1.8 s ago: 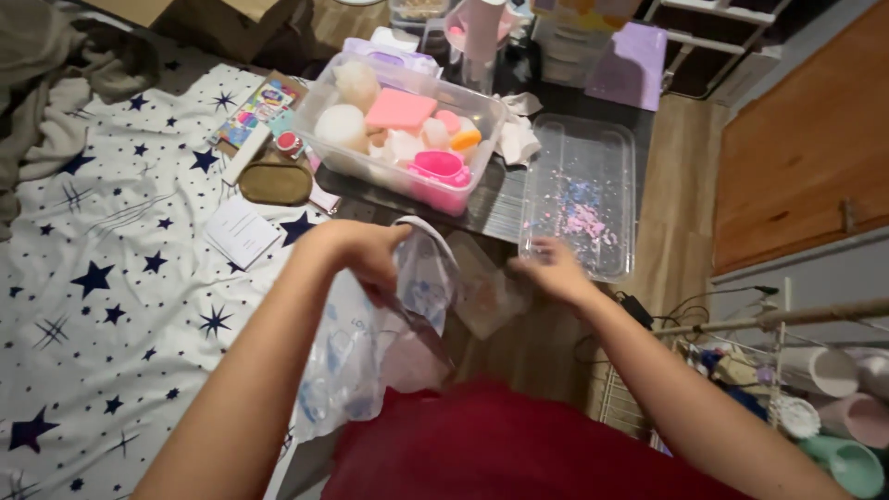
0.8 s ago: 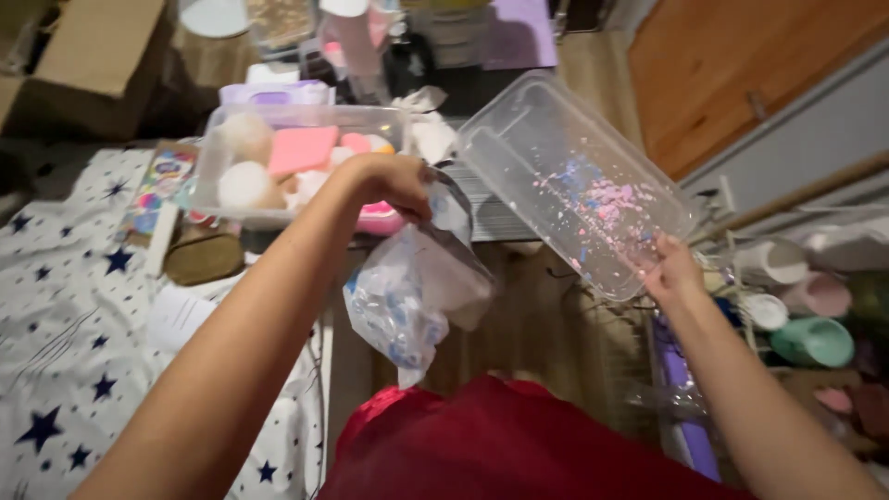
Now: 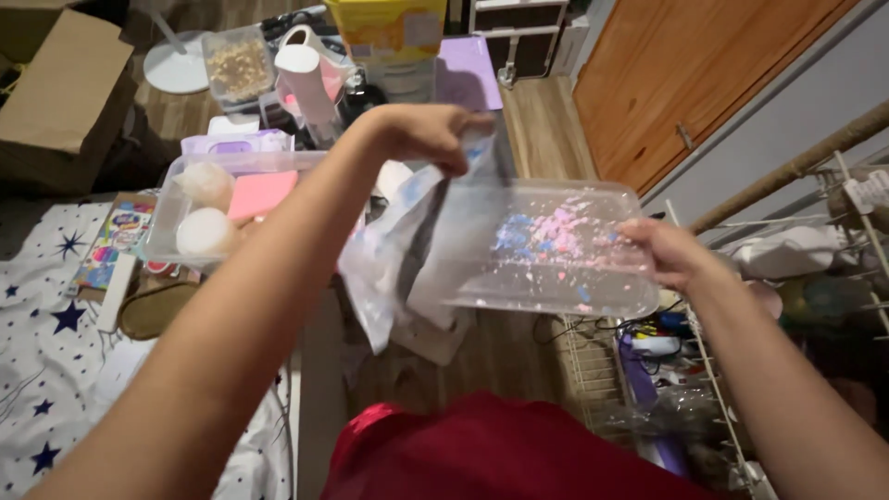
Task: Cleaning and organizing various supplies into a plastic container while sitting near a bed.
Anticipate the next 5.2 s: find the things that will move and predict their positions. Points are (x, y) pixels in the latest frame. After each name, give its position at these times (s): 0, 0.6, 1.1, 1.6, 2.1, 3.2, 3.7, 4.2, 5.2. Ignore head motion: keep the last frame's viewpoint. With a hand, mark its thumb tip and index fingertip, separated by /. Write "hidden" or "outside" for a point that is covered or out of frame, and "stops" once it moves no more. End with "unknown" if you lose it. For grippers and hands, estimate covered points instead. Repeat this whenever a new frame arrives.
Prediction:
crumpled translucent plastic bag: (421, 243) (498, 198) (485, 205) (484, 213) (483, 218) (471, 205) (472, 188) (468, 168) (362, 382)
clear plastic container lid: (542, 247) (581, 139) (490, 138) (471, 143) (463, 154) (606, 137) (659, 140) (637, 158) (561, 201)
left hand: (448, 171)/(490, 126) (500, 181)/(474, 99) (464, 177)/(419, 116) (462, 195)/(409, 140) (458, 207)/(404, 163) (463, 195)/(413, 145) (457, 205)/(423, 180) (470, 227)/(456, 198) (353, 412)/(348, 397)
right hand: (627, 226)/(612, 228) (638, 67)/(642, 75) (495, 101)/(483, 79) (493, 178)/(470, 161) (495, 170)/(472, 148) (724, 82)/(691, 99) (821, 150)/(761, 149) (795, 195)/(740, 184) (690, 197)/(647, 201)

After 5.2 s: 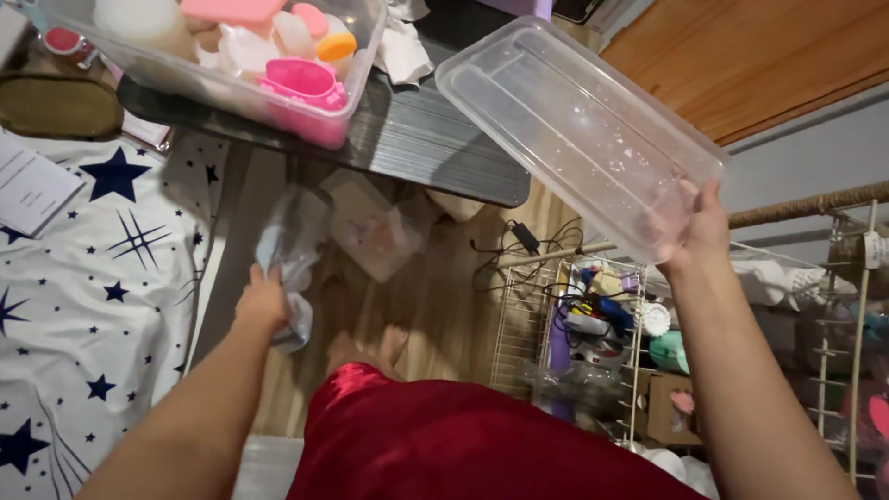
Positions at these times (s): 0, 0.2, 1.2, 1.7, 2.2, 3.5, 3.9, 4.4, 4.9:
crumpled translucent plastic bag: (293, 264) (288, 256) (319, 240) stops
clear plastic container lid: (581, 139) (577, 137) (482, 147) (495, 116) (536, 109) (511, 104) (517, 96) (550, 77) outside
white cleaning wipe: (403, 49) (403, 49) (424, 37) (500, 132) (540, 146) (491, 105) (491, 81) (540, 141) (573, 196)
left hand: (279, 290)/(277, 274) (294, 333)/(273, 289) (406, 148)/(431, 152) (427, 166)/(415, 156) (448, 161)/(437, 159) (417, 150)/(408, 150) (416, 141)/(410, 141) (438, 132)/(431, 130) (481, 137)/(497, 88)
right hand: (717, 179)/(672, 169) (718, 177)/(670, 166) (417, 69)/(422, 22) (497, 140)/(499, 114) (523, 109)/(546, 85) (533, 91)/(525, 70) (501, 73)/(486, 53) (562, 132)/(557, 117) (611, 167)/(601, 164)

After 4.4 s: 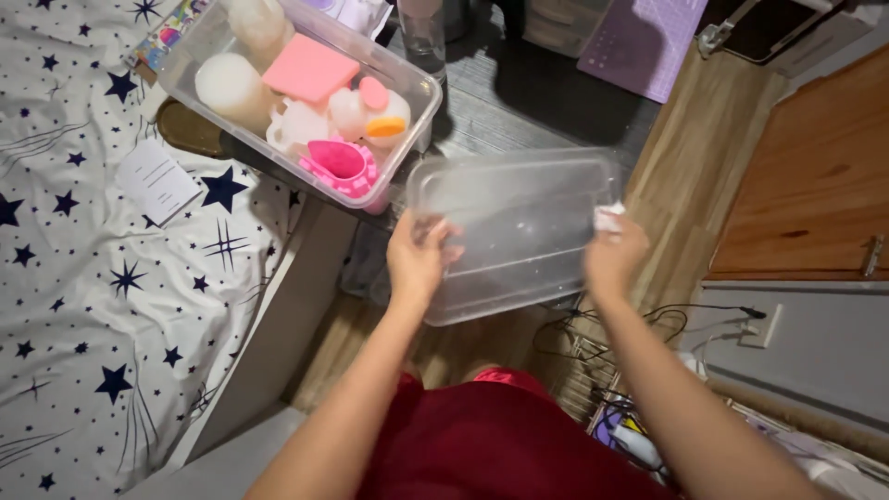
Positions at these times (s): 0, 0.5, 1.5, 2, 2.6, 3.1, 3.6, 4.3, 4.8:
clear plastic container lid: (514, 233) (530, 199) (488, 229) (492, 255) (535, 257) (507, 224) (525, 227) stops
white cleaning wipe: (608, 218) (639, 290) (604, 239) (582, 204) (448, 196) (500, 285) (548, 196) (580, 140) (636, 113)
left hand: (440, 224)/(435, 219) (409, 288)/(428, 248) (435, 252)/(426, 224) (425, 263)/(424, 252) (380, 202)/(429, 194) (412, 199)/(427, 206) (524, 216)/(524, 220) (593, 113)/(552, 70) (434, 130)/(446, 137)
right hand: (609, 232)/(609, 214) (671, 279)/(661, 271) (616, 231)/(604, 229) (561, 222)/(567, 199) (428, 231)/(428, 201) (524, 300)/(513, 296) (589, 209)/(553, 195) (623, 138)/(598, 123) (596, 129)/(600, 124)

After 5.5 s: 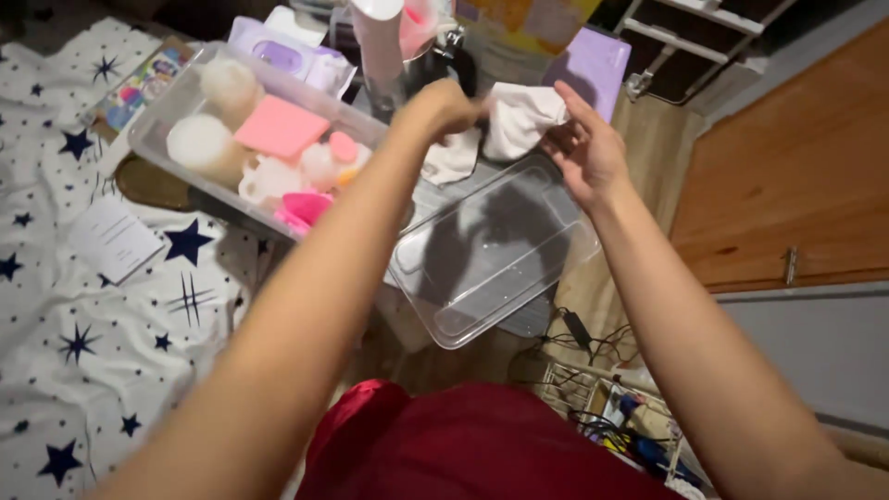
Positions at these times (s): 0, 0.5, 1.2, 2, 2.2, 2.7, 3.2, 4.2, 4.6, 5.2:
white cleaning wipe: (522, 118) (526, 176) (467, 228) (447, 223) (457, 192) (501, 216) (478, 230) (473, 199) (519, 250) (431, 247)
clear spray bottle with white top: (381, 56) (381, 56) (381, 56) (529, 130) (582, 156) (571, 322) (560, 307) (495, 92) stops
left hand: (491, 118)/(460, 130) (506, 153)/(496, 162) (442, 178)/(480, 193) (434, 193)/(461, 200) (454, 183)/(472, 183) (478, 183)/(516, 197) (453, 193)/(493, 210) (440, 180)/(473, 179) (438, 232)/(426, 251) (402, 244)/(411, 246)
right hand: (571, 105)/(561, 84) (576, 164)/(572, 144) (500, 183)/(492, 184) unknown

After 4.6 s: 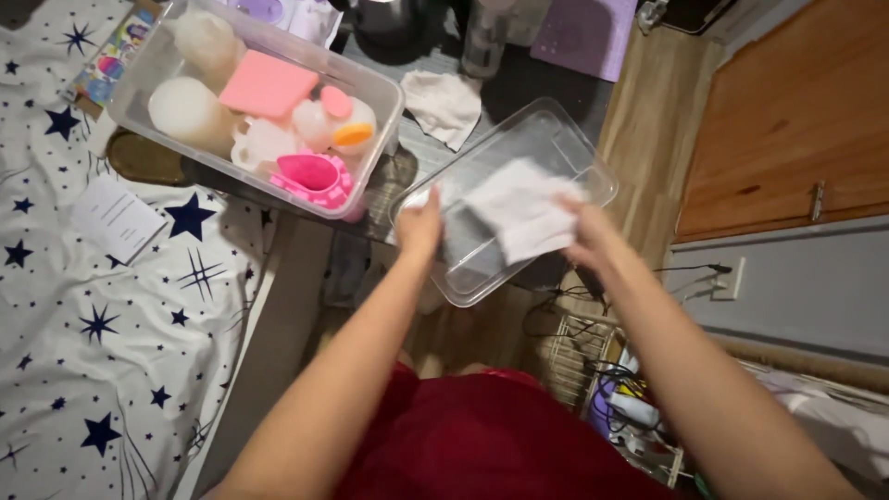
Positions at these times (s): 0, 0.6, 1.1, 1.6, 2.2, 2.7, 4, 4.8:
clear plastic container lid: (503, 203) (489, 203) (495, 219) (513, 237) (484, 196) (488, 205) (490, 212) (533, 219)
white cleaning wipe: (525, 208) (432, 212) (470, 191) (437, 172) (445, 207) (484, 196) (572, 205) (609, 274)
left hand: (438, 195)/(427, 216) (400, 211)/(411, 212) (404, 197)/(417, 200) (418, 189)/(426, 191) (373, 155)/(383, 153) (384, 168)/(403, 173) (415, 161)/(424, 176) (507, 283)/(558, 271)
right hand: (562, 191)/(540, 192) (431, 268)/(418, 232) (463, 215)/(459, 178) (440, 176)/(435, 149) (452, 261)/(430, 226) (476, 219)/(470, 180) (552, 221)/(563, 205) (624, 259)/(606, 261)

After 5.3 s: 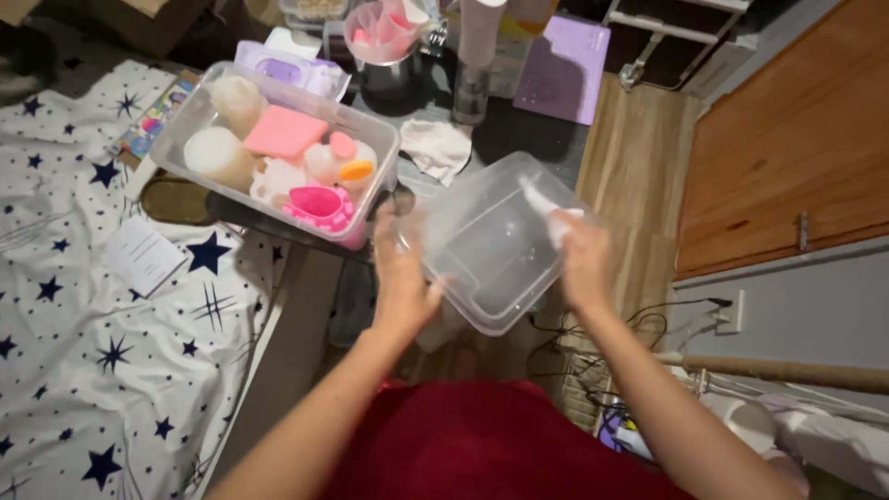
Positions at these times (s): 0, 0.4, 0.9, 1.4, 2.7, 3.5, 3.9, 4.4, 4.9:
clear plastic container lid: (497, 243) (483, 228) (519, 260) (474, 266) (478, 243) (469, 260) (468, 249) (472, 244) (462, 253)
white cleaning wipe: (549, 211) (480, 236) (519, 263) (543, 219) (454, 220) (511, 248) (451, 287) (456, 282) (527, 253)
left hand: (450, 274)/(442, 230) (430, 232)/(449, 244) (466, 227)/(479, 244) (405, 228)/(395, 223) (382, 200)/(378, 196) (377, 217)/(392, 223) (373, 217)/(379, 219) (368, 214)/(376, 220) (367, 220)/(372, 228)
right hand: (569, 232)/(553, 218) (467, 279)/(465, 237) (501, 280)/(519, 247) (511, 221)/(525, 196) (416, 222)/(412, 193) (471, 267)/(498, 237) (449, 335)/(441, 304) (449, 323)/(459, 293) (516, 276)/(516, 264)

